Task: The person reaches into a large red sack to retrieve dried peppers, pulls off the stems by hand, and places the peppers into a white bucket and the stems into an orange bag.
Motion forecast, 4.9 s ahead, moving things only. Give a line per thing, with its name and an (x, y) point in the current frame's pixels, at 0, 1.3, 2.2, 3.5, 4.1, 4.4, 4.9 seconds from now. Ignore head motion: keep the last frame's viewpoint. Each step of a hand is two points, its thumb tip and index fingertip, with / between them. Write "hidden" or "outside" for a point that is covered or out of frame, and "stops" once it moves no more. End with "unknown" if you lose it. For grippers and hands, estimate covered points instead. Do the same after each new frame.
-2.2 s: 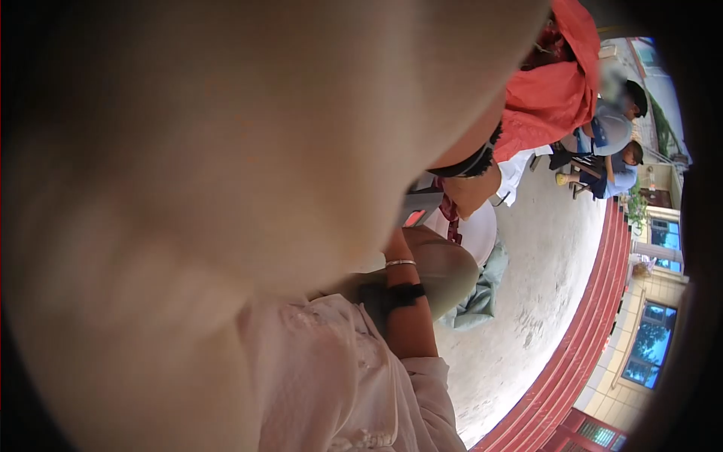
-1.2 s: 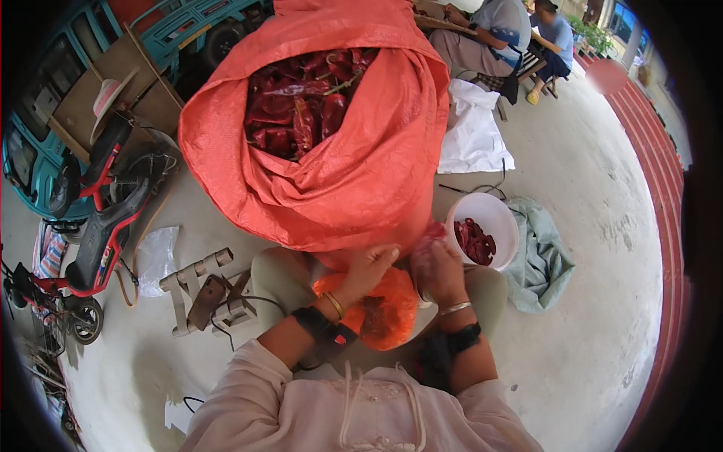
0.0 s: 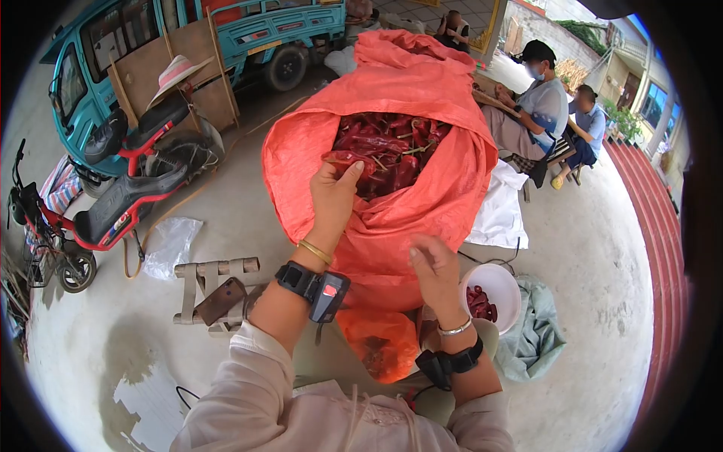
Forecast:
dried red pepper: (348, 160) (381, 257) (375, 261) (384, 270) (383, 275) (382, 279) (378, 280)
left hand: (358, 162)/(359, 163) (398, 259)/(403, 254) (394, 261)/(395, 263) (397, 262)/(398, 269) (392, 265)/(394, 270) (396, 274)/(398, 279) (395, 276)/(396, 281)
right hand: (411, 253)/(413, 238) (409, 269)/(408, 261) (405, 273)/(405, 269) (409, 276)/(409, 272) (419, 287)/(415, 288) (394, 336)/(392, 335) (389, 349)/(392, 344)

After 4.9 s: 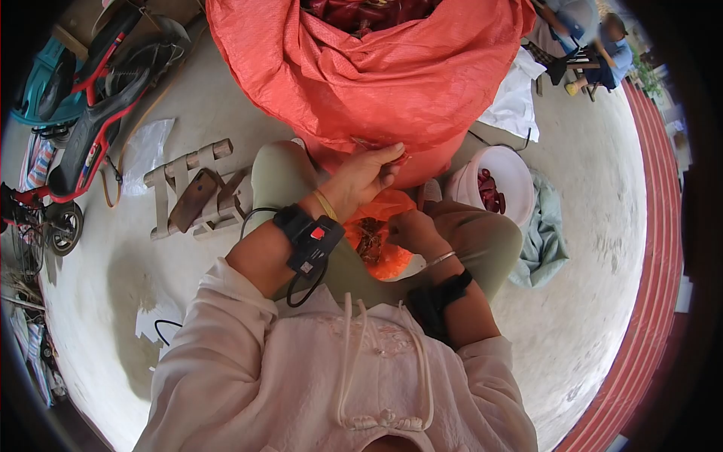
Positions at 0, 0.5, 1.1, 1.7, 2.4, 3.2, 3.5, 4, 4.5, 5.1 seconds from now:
dried red pepper: (376, 150) (413, 170) (504, 188) hidden hidden hidden hidden hidden hidden hidden
dried red pepper: hidden hidden hidden outside (408, 122) (410, 183) (401, 185) (402, 196) (399, 190) (382, 187)
left hand: (399, 144)/(400, 151) (420, 174)/(423, 171) (429, 123)/(429, 122) outside (388, 102)/(395, 103) (418, 199)/(422, 190) (403, 193)/(407, 191) (404, 195)/(406, 194) (408, 189)/(409, 192) (392, 178)/(392, 178)
right hand: (390, 239)/(394, 233) (418, 184)/(424, 167) (493, 170)/(489, 165) (459, 172)/(456, 166) (435, 150)/(450, 126) (425, 188)/(425, 181) (409, 187)/(411, 183) (418, 184)/(416, 191) (413, 180)/(415, 183) (398, 215)/(400, 211)

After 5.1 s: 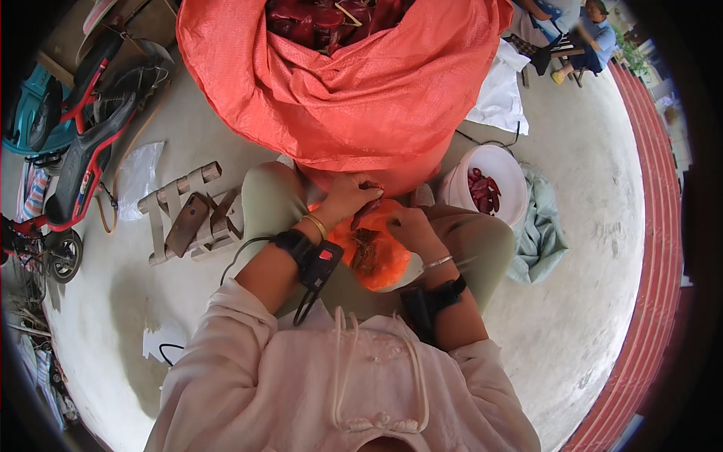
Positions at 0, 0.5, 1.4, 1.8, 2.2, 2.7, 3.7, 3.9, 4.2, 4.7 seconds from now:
dried red pepper: hidden hidden hidden hidden (340, 5) outside (408, 150) (398, 166) (399, 190) (390, 197)
left hand: (378, 191)/(378, 191) (391, 196)/(393, 187) (366, 74)/(365, 59) (324, 56)/(337, 43) (311, 22)/(319, 5) (320, 25)/(325, 15) (404, 183)/(414, 170) (408, 194)/(415, 183) (407, 203)/(410, 174) (394, 203)/(396, 197)
right hand: (388, 227)/(390, 222) (387, 208)/(383, 208) (424, 184)/(420, 182) (420, 189)/(415, 185) (419, 189)/(415, 186) (420, 187)/(415, 182) (420, 197)/(433, 179) (420, 195)/(425, 182) (415, 195)/(415, 185) (405, 195)/(404, 192)

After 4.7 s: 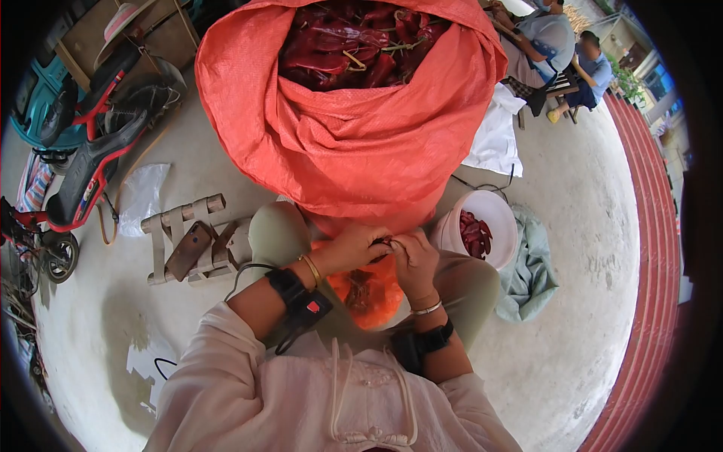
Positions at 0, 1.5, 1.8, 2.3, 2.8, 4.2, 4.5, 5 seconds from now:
dried red pepper: (383, 243) (371, 255) (373, 242) (403, 245) hidden hidden hidden hidden
left hand: (387, 249)/(389, 243) (375, 257)/(371, 253) (380, 246)/(383, 238) (387, 245)/(389, 234) (396, 213)/(402, 199) (389, 253)/(390, 255) stops
right hand: (397, 242)/(396, 239) (421, 232)/(416, 236) (383, 277)/(380, 270) (410, 240)/(405, 239) (434, 227)/(429, 224) (392, 248)/(396, 239) (391, 253)/(397, 248) (398, 238)/(397, 246)

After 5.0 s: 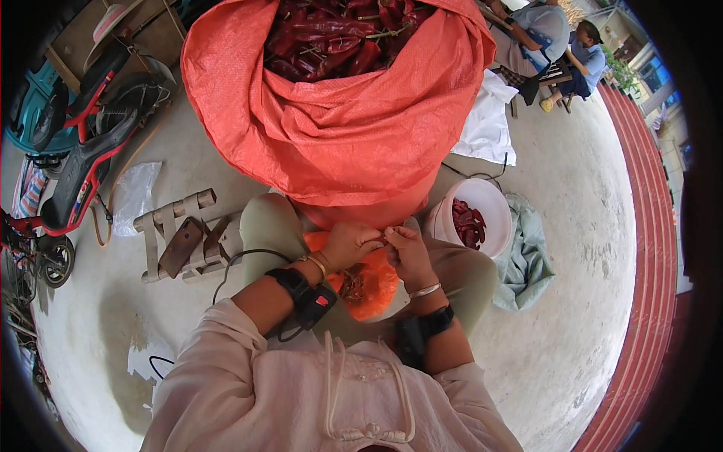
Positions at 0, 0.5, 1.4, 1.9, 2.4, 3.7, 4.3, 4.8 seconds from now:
dried red pepper: hidden hidden hidden hidden hidden (332, 92) (328, 87) (377, 172)
left hand: (379, 245)/(378, 241) (379, 242)/(375, 239) (372, 227)/(377, 225) (384, 238)/(387, 229) (335, 68)/(320, 56) (301, 85)/(319, 75) (284, 18)/outside (348, 156)/(344, 146)
right hand: (388, 227)/(387, 234) (386, 229)/(390, 232) (377, 241)/(372, 246) (436, 219)/(430, 218) (412, 222)/(407, 219) (407, 221)/(401, 218) (405, 221)/(398, 218) (422, 218)/(417, 207)

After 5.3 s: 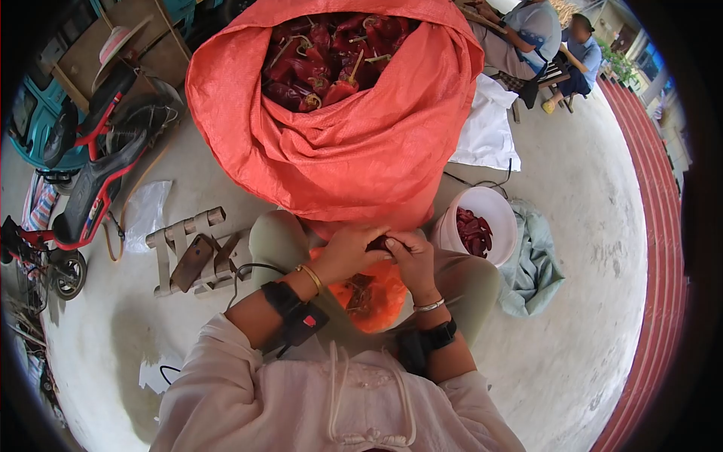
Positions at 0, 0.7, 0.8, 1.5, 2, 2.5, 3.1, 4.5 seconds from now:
dried red pepper: (378, 243) (376, 248) (377, 249) (377, 249) (368, 239) (452, 226) hidden hidden
dried red pepper: (288, 96) (288, 96) (288, 96) (288, 96) (288, 96) (288, 96) (291, 102) (377, 247)
left hand: (384, 255)/(388, 228) (379, 253)/(379, 248) (379, 255)/(379, 249) (379, 253)/(376, 252) (373, 243)/(376, 236) (378, 238)/(377, 223) (305, 110)/(304, 100) (382, 255)/(384, 242)
right hand: (389, 241)/(387, 237) (384, 242)/(388, 244) (385, 241)/(386, 248) (403, 235)/(399, 240) (375, 269)/(378, 259) (452, 226)/(448, 224) (413, 231)/(407, 230) (386, 244)/(388, 240)

